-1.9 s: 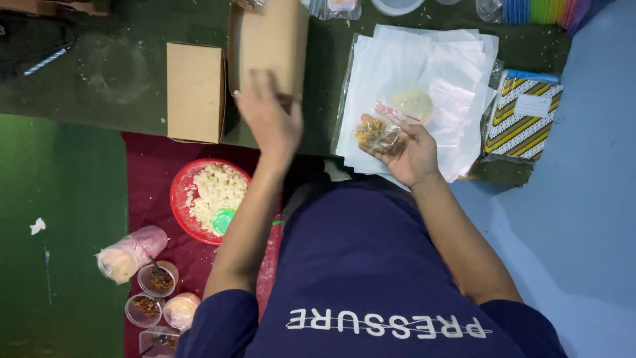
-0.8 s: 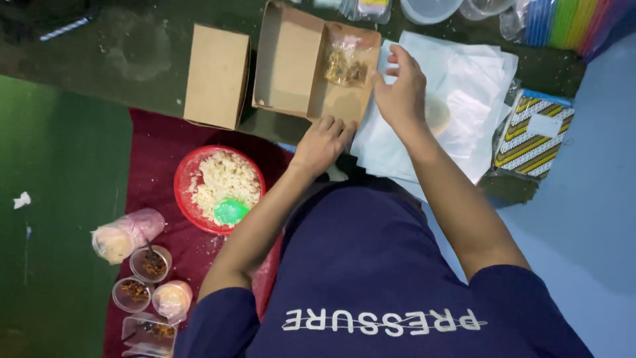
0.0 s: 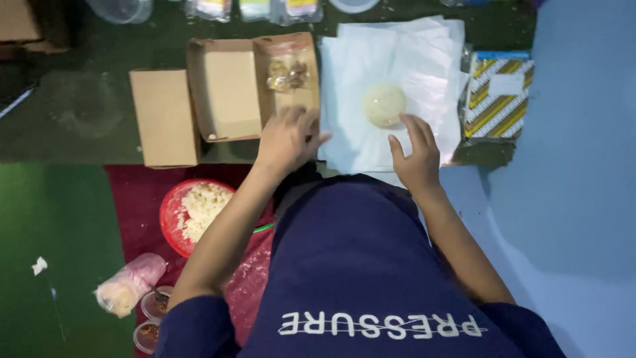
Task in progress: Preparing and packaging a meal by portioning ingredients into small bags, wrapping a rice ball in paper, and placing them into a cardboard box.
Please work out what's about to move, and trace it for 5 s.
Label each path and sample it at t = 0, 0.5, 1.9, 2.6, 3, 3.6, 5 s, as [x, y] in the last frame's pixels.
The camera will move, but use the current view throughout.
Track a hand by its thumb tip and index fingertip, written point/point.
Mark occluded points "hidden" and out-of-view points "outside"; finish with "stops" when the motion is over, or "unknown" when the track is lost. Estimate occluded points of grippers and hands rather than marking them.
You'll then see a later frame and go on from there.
left hand: [326, 134]/[315, 116] [340, 139]/[349, 118] [384, 130]/[378, 83] [388, 128]/[379, 83] [388, 130]/[380, 82] [389, 130]/[378, 82] [386, 133]/[376, 85]
right hand: [391, 135]/[402, 115] [378, 128]/[400, 95] [381, 126]/[393, 89] [386, 123]/[411, 90] [385, 125]/[403, 90] [387, 122]/[411, 90] [372, 131]/[390, 94]

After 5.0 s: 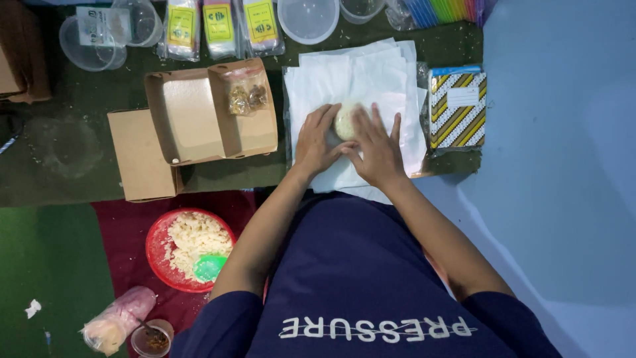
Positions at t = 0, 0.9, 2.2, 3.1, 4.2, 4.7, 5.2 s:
left hand: [354, 150]/[339, 106] [358, 149]/[337, 98] [353, 144]/[334, 102] [351, 145]/[345, 103] [351, 126]/[334, 95] [351, 149]/[341, 102] [354, 144]/[342, 99]
right hand: [339, 149]/[352, 114] [344, 149]/[353, 112] [346, 152]/[352, 118] [359, 127]/[372, 101] [357, 125]/[364, 106] [357, 121]/[362, 103] [357, 115]/[363, 97]

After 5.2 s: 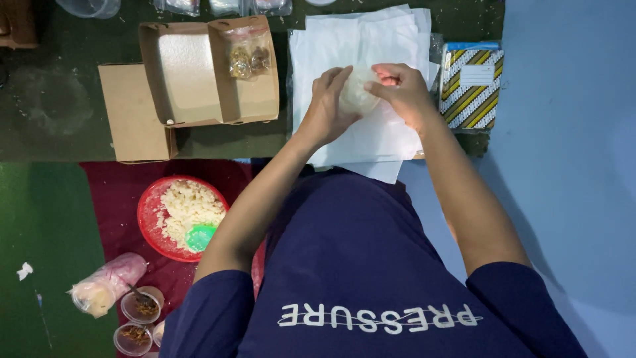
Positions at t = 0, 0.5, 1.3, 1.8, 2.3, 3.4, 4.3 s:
clear plastic cup rice mold: [359, 91] [452, 62] [486, 86] stops
white wrapping paper sheet: [361, 92] [361, 92] [361, 92] [358, 86] [355, 74] [358, 74] [365, 75]
left hand: [359, 119]/[350, 68] [344, 128]/[345, 102] [330, 155]/[331, 146] [325, 135]/[328, 130] [314, 82]/[316, 81] [350, 126]/[322, 83] [355, 38]/[349, 42]
right hand: [365, 86]/[372, 68] [472, 78]/[470, 73] [379, 147]/[386, 135] [368, 149]/[369, 139] [394, 90]/[396, 88] [353, 128]/[387, 85] [392, 90]/[410, 57]

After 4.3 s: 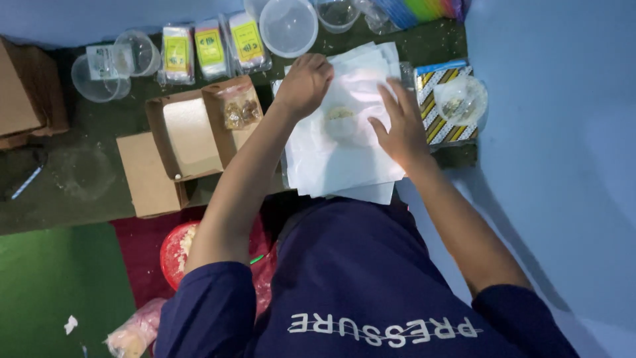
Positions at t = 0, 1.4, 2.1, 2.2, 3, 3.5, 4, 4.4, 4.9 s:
white wrapping paper sheet: [343, 107] [338, 122] [339, 126] [338, 128] [339, 130] [338, 130] [343, 129] [354, 122] [363, 126]
left hand: [329, 77]/[325, 80] [298, 130]/[313, 111] [306, 147]/[301, 134] [327, 155]/[317, 123] [339, 164]/[308, 122] [340, 169]/[305, 128] [326, 149]/[319, 125] [345, 132]/[343, 109] [354, 144]/[350, 112]
right hand: [370, 116]/[379, 86] [376, 127]/[362, 104] [387, 131]/[378, 114] [377, 140]/[369, 109] [346, 163]/[366, 110] [344, 166]/[364, 113] [350, 165]/[367, 119] [363, 162]/[372, 146] [359, 165]/[366, 152]

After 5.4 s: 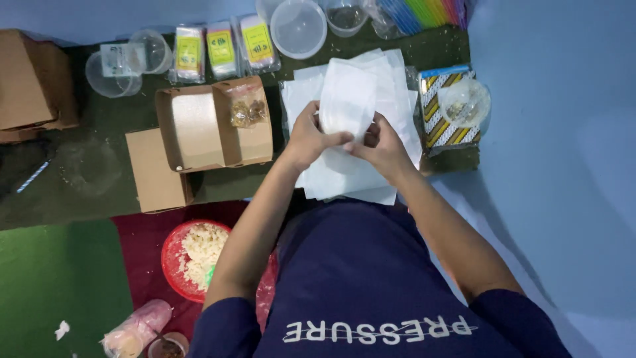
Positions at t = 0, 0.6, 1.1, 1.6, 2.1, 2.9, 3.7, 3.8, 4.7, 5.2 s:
white wrapping paper sheet: [348, 105] [323, 122] [337, 127] [338, 136] [331, 138] [335, 122] [335, 123] [334, 127] [332, 142] [333, 149]
left hand: [346, 136]/[328, 109] [325, 105]/[309, 107] [290, 110]/[319, 98] [326, 135]/[330, 134] [323, 133]/[321, 137] [338, 173]/[322, 135] [277, 123]/[328, 133] [290, 125]/[327, 127] [326, 144]/[310, 120] [332, 149]/[320, 121]
right hand: [343, 148]/[362, 113] [335, 157]/[336, 119] [352, 151]/[363, 98] [348, 141]/[370, 96] [332, 135]/[348, 97] [339, 112]/[344, 104] [337, 126]/[343, 118] [335, 129]/[340, 124] [336, 144]/[340, 123] [332, 148]/[334, 127]

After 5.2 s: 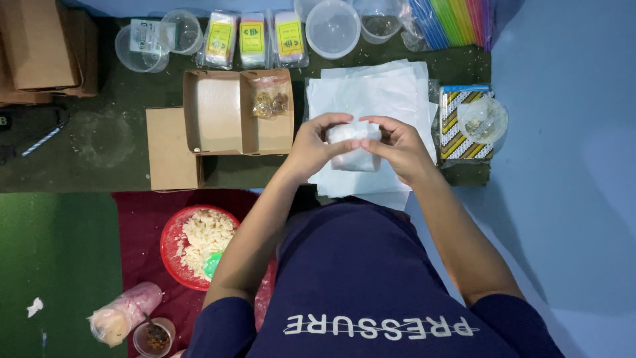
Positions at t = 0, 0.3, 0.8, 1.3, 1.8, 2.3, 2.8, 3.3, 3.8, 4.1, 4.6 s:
brown cardboard meal box with hinged lid: [240, 111] [240, 111] [240, 111] [240, 111] [240, 111] [240, 111] [240, 111] [273, 114] [309, 116] [323, 112] [339, 114]
white wrapping paper sheet: [355, 146] [348, 144] [350, 138] [345, 140] [275, 125] [281, 128] [343, 141] stops
left hand: [359, 144]/[349, 117] [354, 137]/[343, 117] [355, 141]/[344, 127] [350, 143]/[336, 125] [278, 125]/[256, 112] [262, 130]/[251, 119] [197, 136]/[184, 128] [218, 143]/[214, 130] [275, 158]/[257, 132] [299, 164]/[294, 141] [329, 163]/[334, 143]
right hand: [359, 143]/[361, 124] [354, 145]/[357, 129] [358, 139]/[363, 122] [356, 141]/[360, 122] [356, 148]/[356, 137] [325, 154]/[327, 139] [293, 133]/[296, 141] [339, 143]/[335, 141] [365, 149]/[370, 130] [363, 156]/[365, 139] [362, 154]/[361, 137]

